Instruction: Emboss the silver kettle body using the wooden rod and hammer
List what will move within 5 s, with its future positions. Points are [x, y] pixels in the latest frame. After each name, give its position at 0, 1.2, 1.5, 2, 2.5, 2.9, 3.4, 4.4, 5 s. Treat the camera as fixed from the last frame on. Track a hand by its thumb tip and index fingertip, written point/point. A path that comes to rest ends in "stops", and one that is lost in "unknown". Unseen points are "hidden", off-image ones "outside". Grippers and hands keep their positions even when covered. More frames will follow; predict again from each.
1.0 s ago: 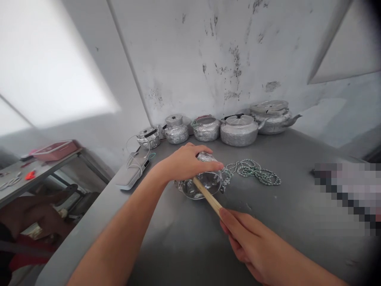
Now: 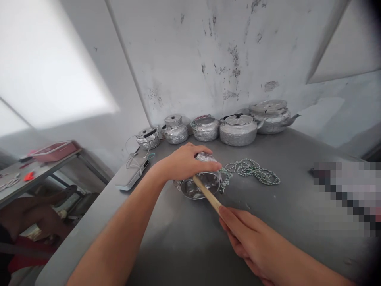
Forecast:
left hand: [223, 166]/[214, 155] [224, 165]/[214, 157] [223, 164]/[214, 157] [223, 164]/[214, 157] [223, 164]/[214, 157] [224, 164]/[214, 157] [223, 163]/[211, 150] [224, 163]/[209, 146] [224, 165]/[213, 147]
right hand: [221, 207]/[225, 233] [223, 210]/[230, 241] [224, 211]/[228, 239] [224, 208]/[230, 238] [222, 205]/[226, 236] stops

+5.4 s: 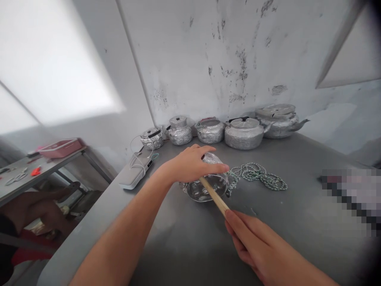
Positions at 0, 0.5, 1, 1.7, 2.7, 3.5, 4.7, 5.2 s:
left hand: [230, 169]/[216, 150] [230, 168]/[216, 150] [230, 167]/[217, 150] [230, 168]/[216, 150] [231, 168]/[217, 150] [230, 159]/[215, 149] [231, 162]/[216, 148] [231, 165]/[211, 147]
right hand: [228, 213]/[228, 241] [228, 209]/[226, 236] [230, 211]/[225, 230] [229, 208]/[224, 231] [227, 212]/[224, 230] [227, 216]/[217, 206] [224, 222]/[210, 203] [228, 216]/[214, 204]

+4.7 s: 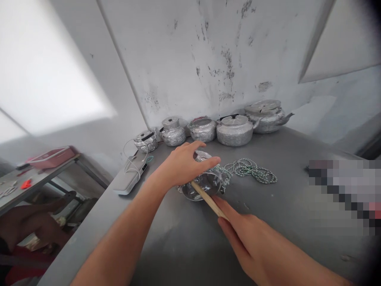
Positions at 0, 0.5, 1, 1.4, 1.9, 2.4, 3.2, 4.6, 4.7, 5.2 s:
wooden rod: [214, 207] [216, 206] [215, 205] [216, 202] [215, 202] [216, 202] [215, 202] [217, 199] [214, 202] [214, 202]
right hand: [218, 218]/[205, 201] [222, 212]/[209, 201] [225, 215]/[207, 189] [226, 215]/[206, 187] [226, 214]/[206, 183] [224, 216]/[208, 195] [222, 209]/[216, 220] [223, 206]/[220, 227] [220, 208]/[217, 221] [221, 207]/[217, 223]

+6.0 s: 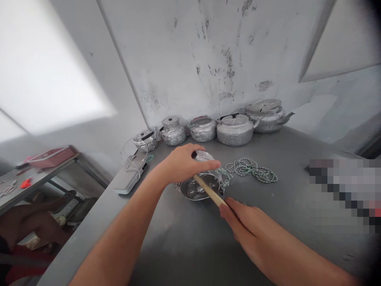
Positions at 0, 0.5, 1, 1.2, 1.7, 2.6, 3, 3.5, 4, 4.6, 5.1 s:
right hand: [221, 204]/[216, 221] [222, 206]/[219, 224] [222, 205]/[217, 223] [222, 206]/[217, 222] [221, 209]/[220, 229] [222, 206]/[217, 224] [220, 205]/[216, 220] [221, 205]/[216, 219] [222, 203]/[215, 218] [221, 206]/[215, 219] [220, 208]/[216, 222]

